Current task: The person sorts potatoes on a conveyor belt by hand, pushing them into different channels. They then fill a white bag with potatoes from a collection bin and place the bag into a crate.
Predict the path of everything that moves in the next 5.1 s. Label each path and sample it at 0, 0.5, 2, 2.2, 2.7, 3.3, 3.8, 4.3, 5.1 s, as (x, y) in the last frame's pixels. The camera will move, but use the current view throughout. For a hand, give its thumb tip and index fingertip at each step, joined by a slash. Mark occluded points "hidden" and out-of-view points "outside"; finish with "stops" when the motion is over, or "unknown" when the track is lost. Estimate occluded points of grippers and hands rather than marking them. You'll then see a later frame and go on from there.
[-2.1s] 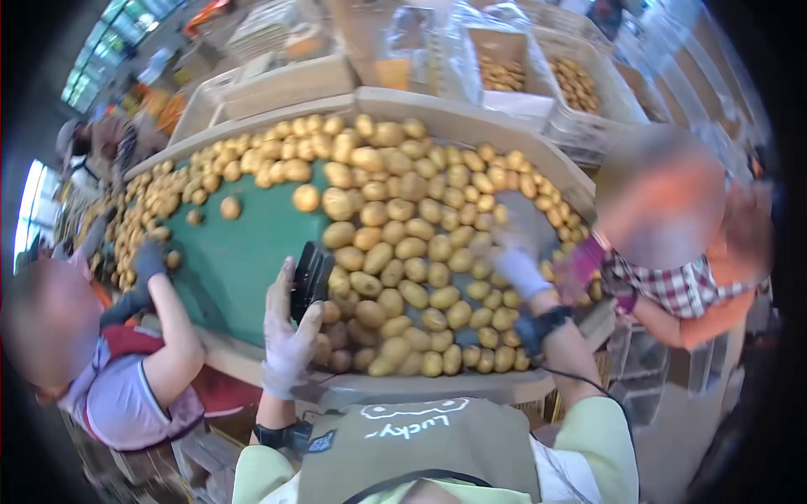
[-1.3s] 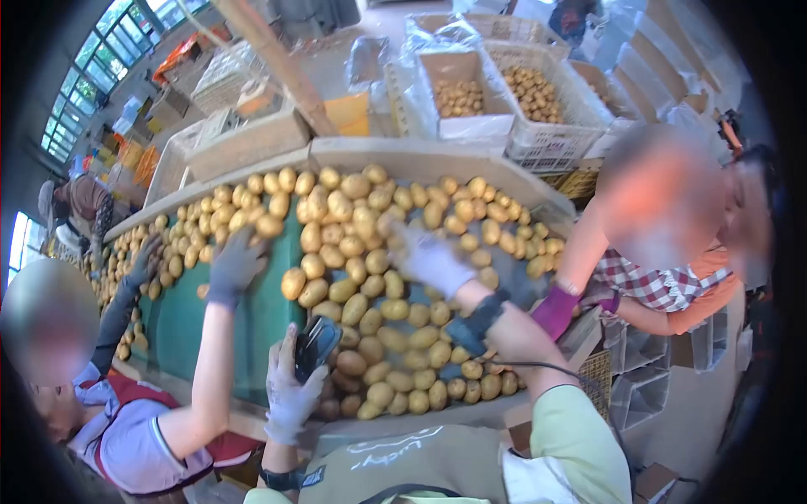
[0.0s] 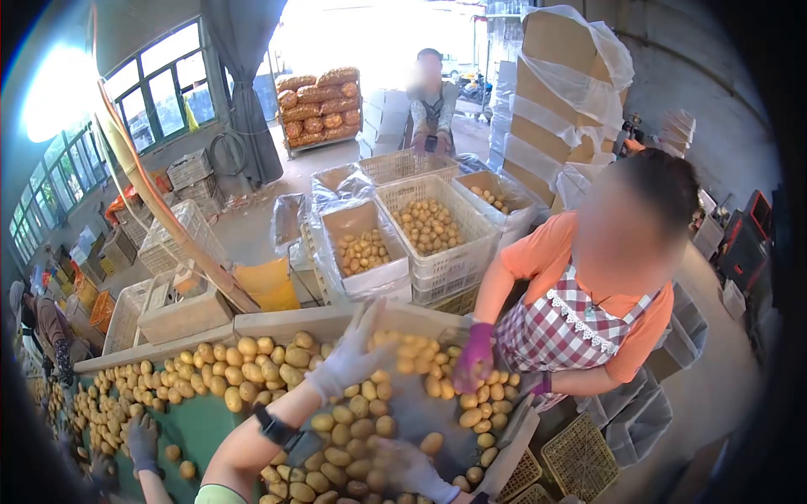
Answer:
yellow potato: hidden hidden hidden hidden hidden hidden (297, 389) (269, 363) hidden
left hand: (389, 340)/(378, 299) (301, 486)/(296, 463) outside/(267, 488) outside/(255, 494) outside/(244, 489) outside/(250, 495) outside/(247, 493) (242, 502)/(240, 491) (237, 501)/(234, 486)
right hand: (385, 460)/(377, 444) (359, 429)/(354, 405) (369, 499)/(354, 473) (384, 483)/(384, 464) (308, 398)/(299, 377) (320, 423)/(320, 410) (293, 386)/(294, 377) (272, 377)/(275, 364) (262, 425)/(253, 410)

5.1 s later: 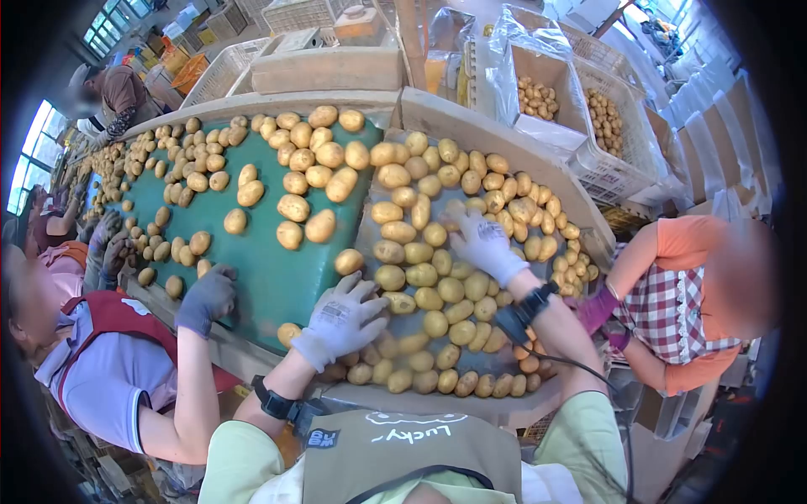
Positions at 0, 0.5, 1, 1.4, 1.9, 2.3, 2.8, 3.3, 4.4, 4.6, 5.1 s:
yellow potato: hidden (434, 211) (529, 146) hidden hidden hidden hidden hidden hidden hidden hidden
yellow potato: hidden hidden hidden hidden hidden hidden hidden hidden (354, 328) (472, 148) hidden
left hand: (382, 323)/(385, 302) (376, 313)/(378, 293) (378, 316)/(381, 295) (381, 321)/(385, 300) (381, 319)/(386, 297) (378, 321)/(383, 299) (376, 321)/(378, 296) (340, 335)/(353, 313) (314, 331)/(321, 307) (318, 337)/(325, 318) (339, 339)/(350, 318)
right hand: (452, 236)/(445, 215) (422, 230)/(423, 220) (517, 195)/(521, 171) (475, 306)/(475, 288) (490, 206)/(491, 170) (457, 317)/(448, 274) (481, 341)/(485, 303) (434, 341)/(431, 312) (355, 343)/(354, 325) (468, 206)/(477, 181) (441, 257)/(432, 240)

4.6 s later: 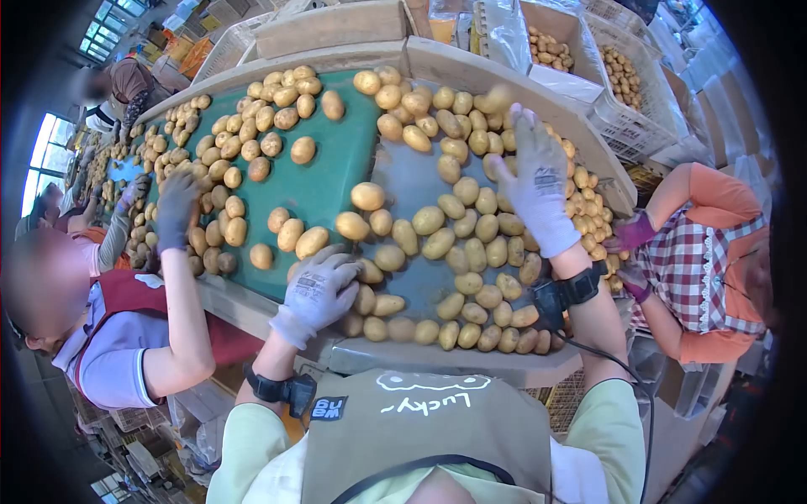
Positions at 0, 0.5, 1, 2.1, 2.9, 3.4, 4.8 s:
left hand: (355, 289)/(361, 270) (375, 290)/(386, 268) (368, 300)/(376, 276) (398, 322)/(414, 291) (385, 320)/(398, 296) (374, 323)/(386, 301) (357, 316)/(362, 296)
right hand: (499, 152)/(506, 128) (474, 205)/(464, 189) (477, 293)/(476, 253) (525, 292)/(535, 265) (465, 308)/(458, 270) (496, 235)/(494, 207) (433, 313)/(417, 273)

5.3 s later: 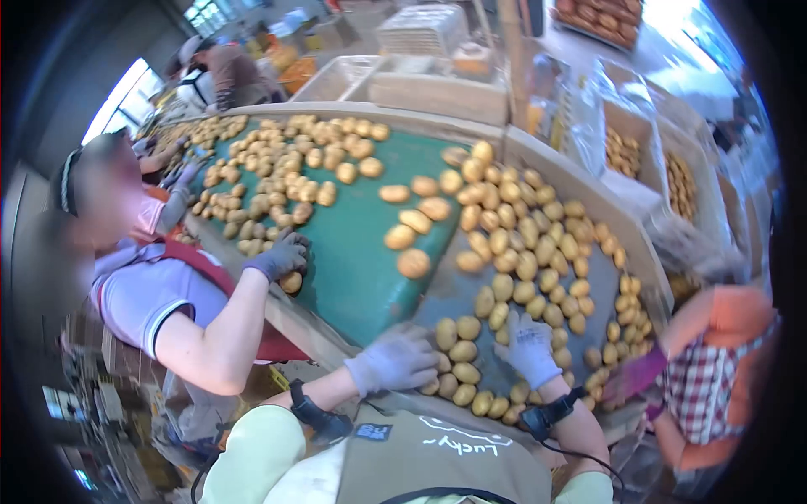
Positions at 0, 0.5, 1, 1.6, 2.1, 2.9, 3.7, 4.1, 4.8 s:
yellow potato: hidden hidden hidden hidden (488, 217) (412, 320) hidden hidden hidden
left hand: (432, 376)/(434, 363) (434, 353)/(444, 338) (481, 322)/(506, 285) (426, 370)/(432, 346) (433, 324)/(444, 306) (420, 325)/(405, 317) (297, 361)/(297, 349) (282, 348)/(278, 334) (422, 243)/(436, 219)
right hand: (498, 343)/(510, 315) (506, 288)/(518, 258) (575, 244)/(581, 227) (524, 239)/(524, 235) (478, 215)/(479, 197) (424, 342)/(415, 297) (517, 336)/(525, 315) (509, 307)/(520, 281) (464, 282)/(463, 277)

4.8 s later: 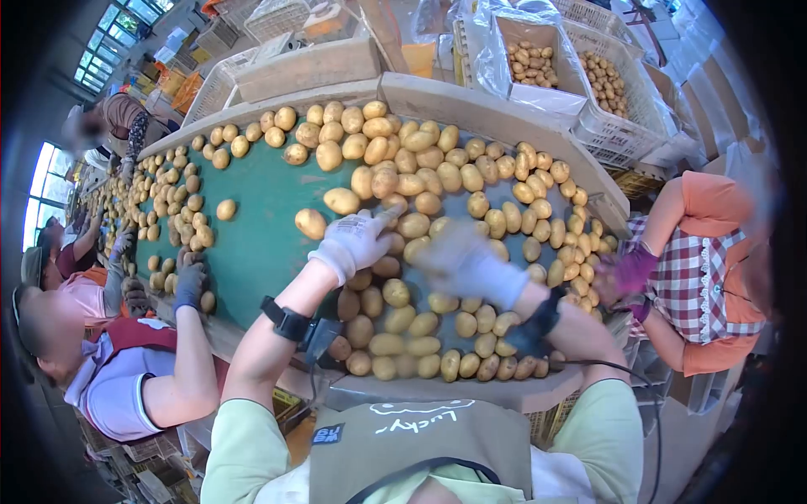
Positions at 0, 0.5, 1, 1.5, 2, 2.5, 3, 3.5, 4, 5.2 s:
yellow potato: hidden hidden hidden hidden hidden hidden hidden (334, 236) (349, 28) hidden
left hand: (384, 239)/(389, 209) (356, 267)/(362, 252) (360, 312)/(366, 292) (383, 215)/(390, 191) (368, 334)/(377, 307) (296, 349)/(298, 336) (253, 354)/(254, 343) (233, 345)/(237, 337) (210, 354)/(217, 345) (181, 356)/(177, 336)
right hand: (438, 265)/(435, 261) (419, 254)/(406, 242) (424, 270)/(419, 254) (428, 227)/(420, 213) (417, 298)/(407, 244) (415, 320)/(412, 276) (346, 286)/(349, 266) (342, 246)/(337, 224) (347, 120)/(360, 69) (346, 169)/(353, 139)

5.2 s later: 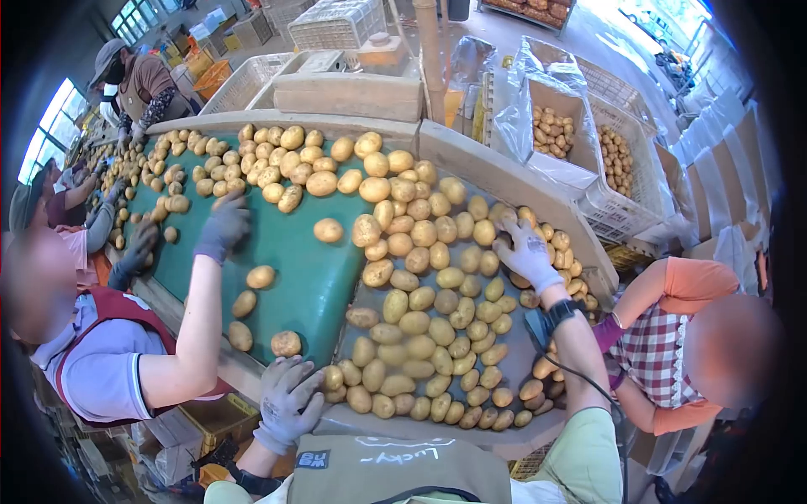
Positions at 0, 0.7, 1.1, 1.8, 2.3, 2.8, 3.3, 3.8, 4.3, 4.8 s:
yellow potato: (506, 220) (521, 163) hidden hidden hidden hidden hidden hidden hidden hidden
yellow potato: hidden hidden hidden (459, 276) (627, 345) hidden hidden hidden hidden hidden
yellow potato: hidden hidden hidden hidden hidden hidden hidden (358, 318) (232, 12) hidden
left hand: (318, 394)/(320, 374) (297, 399)/(297, 377) (290, 395)/(289, 373) (302, 395)/(302, 374) (301, 396)/(301, 378) (287, 399)/(284, 382) (300, 393)/(300, 372) (294, 394)/(292, 374) (290, 400)/(289, 376) (296, 323)/(303, 297)
right hand: (496, 247)/(501, 222) (510, 191)/(512, 163) (416, 326)/(407, 300) (475, 254)/(450, 265) (551, 444)/(672, 261) (369, 175)/(387, 114) (410, 362)/(403, 344) (365, 329)/(362, 315) (259, 99)/(257, 29) (460, 356)/(463, 327)

